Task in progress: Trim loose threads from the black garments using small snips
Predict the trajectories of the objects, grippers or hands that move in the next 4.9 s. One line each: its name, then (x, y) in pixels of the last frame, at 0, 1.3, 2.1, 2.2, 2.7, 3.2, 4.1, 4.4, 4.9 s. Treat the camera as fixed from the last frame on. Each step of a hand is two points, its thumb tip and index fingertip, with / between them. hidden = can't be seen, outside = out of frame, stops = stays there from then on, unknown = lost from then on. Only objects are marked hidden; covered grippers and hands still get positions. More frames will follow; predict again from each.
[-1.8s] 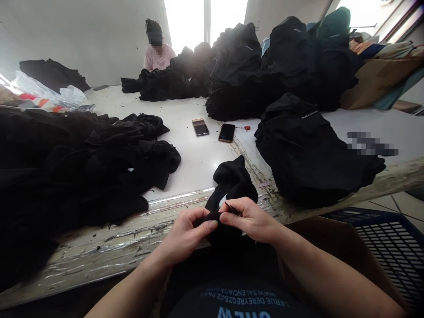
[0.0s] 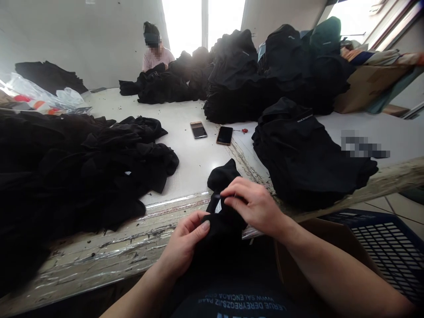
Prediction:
black fabric garment: (222, 212) (166, 179) (213, 195) (214, 195) (214, 195) (217, 194) (216, 185) (218, 184) (219, 198)
small black thread snips: (233, 198) (264, 139) (238, 190) (240, 191) (250, 230) (235, 225) (205, 215) (204, 219) hidden
left hand: (210, 221)/(213, 221) (97, 147)/(105, 125) (204, 237)/(201, 243) (202, 232)/(197, 245) (201, 231)/(196, 244) (196, 229)/(193, 235) (192, 216)/(192, 225) (192, 215)/(194, 227) (183, 197)/(186, 209)
right hand: (229, 195)/(223, 196) (252, 136)/(257, 150) (232, 192)/(230, 190) (233, 195)/(233, 193) (245, 232)/(250, 236) (239, 241)/(223, 228) (205, 218)/(201, 215) (204, 219)/(201, 221) (225, 162)/(229, 152)

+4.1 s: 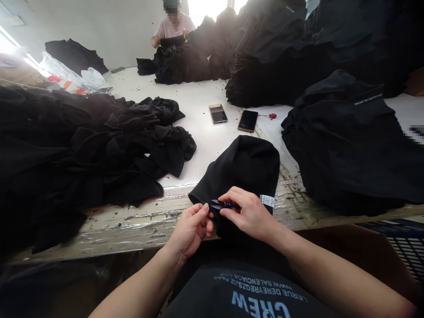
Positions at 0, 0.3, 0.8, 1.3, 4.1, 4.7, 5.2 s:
black fabric garment: (238, 175) (240, 175) (238, 189) (224, 141) (223, 178) (225, 190) (218, 200)
small black thread snips: (224, 205) (222, 209) hidden hidden (354, 142) (259, 234) hidden
left hand: (210, 204)/(210, 213) (211, 204)/(211, 215) (201, 184)/(203, 196) (215, 176)/(216, 179) unknown
right hand: (224, 209)/(220, 205) (223, 209)/(219, 210) (248, 150)/(253, 140) unknown

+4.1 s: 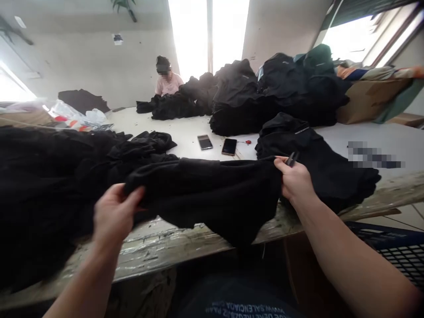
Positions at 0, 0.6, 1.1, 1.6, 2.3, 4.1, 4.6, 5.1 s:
black fabric garment: (209, 194) (212, 205) (197, 195) (216, 182) (319, 161) (303, 173) (298, 156) (298, 156)
black fabric garment: hidden hidden hidden hidden hidden hidden (167, 169) (160, 135)
small black thread snips: (291, 160) (244, 245) hidden hidden (418, 149) hidden hidden hidden
right hand: (274, 159)/(275, 161) (247, 244)/(235, 243) unknown

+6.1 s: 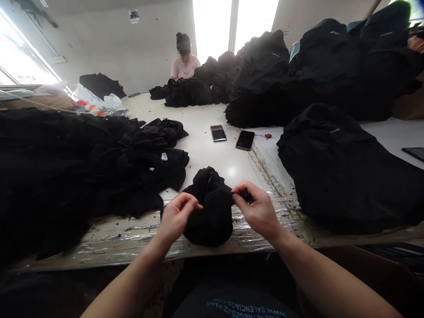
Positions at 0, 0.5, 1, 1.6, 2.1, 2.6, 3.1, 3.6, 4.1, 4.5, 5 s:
black fabric garment: (207, 208) (219, 210) (216, 213) (212, 221) (212, 221) (215, 219) (216, 222) (221, 226) (227, 231) (228, 234) (223, 227)
small black thread snips: (246, 196) (263, 211) (261, 213) (237, 216) (234, 218) (251, 234) (264, 220) (257, 241) (252, 218) (247, 219) (261, 215)
left hand: (197, 202)/(198, 209) (218, 211)/(223, 210) (232, 214)/(230, 216) (230, 215)/(230, 224) (230, 216)/(229, 225) (230, 222)/(232, 224) (203, 190)/(202, 193) (237, 204)/(235, 213) (243, 210)/(241, 217) (243, 214)/(242, 222) (231, 213)/(236, 213)
right hand: (233, 195)/(234, 198) (252, 209)/(251, 205) (258, 212)/(255, 205) (244, 217)/(237, 213) (243, 219)/(235, 219) (251, 235)/(245, 229) (276, 217)/(259, 215) (265, 228)/(247, 226) (250, 220)/(251, 215) (247, 222)/(248, 220) (251, 215)/(252, 215)

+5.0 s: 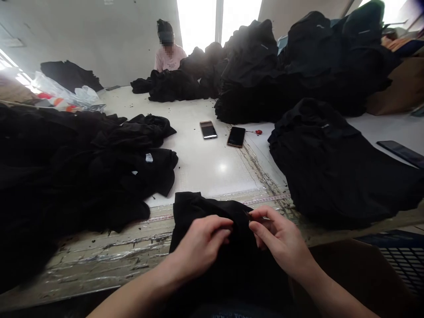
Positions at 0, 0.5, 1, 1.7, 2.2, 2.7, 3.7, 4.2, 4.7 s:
black fabric garment: (219, 238) (214, 242) (211, 250) (213, 251) (212, 255) (213, 255) (214, 227) (202, 194) (211, 211)
small black thread snips: (260, 221) (233, 212) (219, 215) (219, 216) (214, 223) (215, 224) (229, 192) (234, 181) (231, 218)
left hand: (227, 222)/(232, 220) (195, 209)/(197, 208) (200, 218)/(202, 217) (199, 218)/(201, 224) (199, 220)/(199, 230) (199, 220)/(199, 232) (181, 205)/(183, 206) (197, 193)/(201, 194) (211, 202)/(214, 199)
right hand: (249, 222)/(249, 221) (233, 216)/(232, 214) (220, 217)/(220, 216) (220, 218)/(220, 218) (217, 227)/(217, 225) (219, 225)/(218, 225) (273, 198)/(267, 195) (228, 185)/(226, 178) (228, 227)/(227, 220)

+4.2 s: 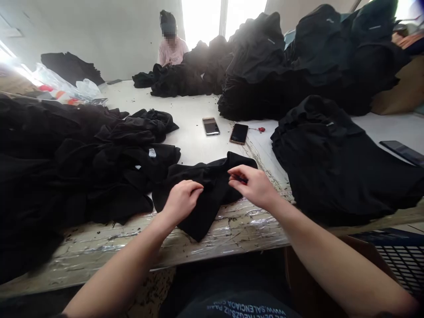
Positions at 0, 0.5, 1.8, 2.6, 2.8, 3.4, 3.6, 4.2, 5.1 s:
black fabric garment: (205, 190) (214, 206) (212, 216) (215, 214) (220, 202) (225, 195) stops
small black thread snips: (237, 178) (233, 213) (225, 215) (230, 205) (238, 194) (207, 244) (218, 240) (237, 234) (215, 227)
left hand: (200, 188)/(204, 189) (214, 198)/(217, 195) (217, 204)/(215, 213) (221, 192)/(219, 200) (207, 176)/(207, 190) (170, 221)/(170, 215) (176, 225)/(183, 230) (185, 224)/(195, 236) (204, 227)/(208, 229)
right hand: (231, 181)/(229, 175) (230, 222)/(228, 216) (232, 216)/(228, 212) (233, 205)/(230, 203) (238, 198)/(236, 194) (210, 245)/(206, 243) (216, 236)/(212, 238) (222, 231)/(222, 233) (218, 229)/(213, 226)

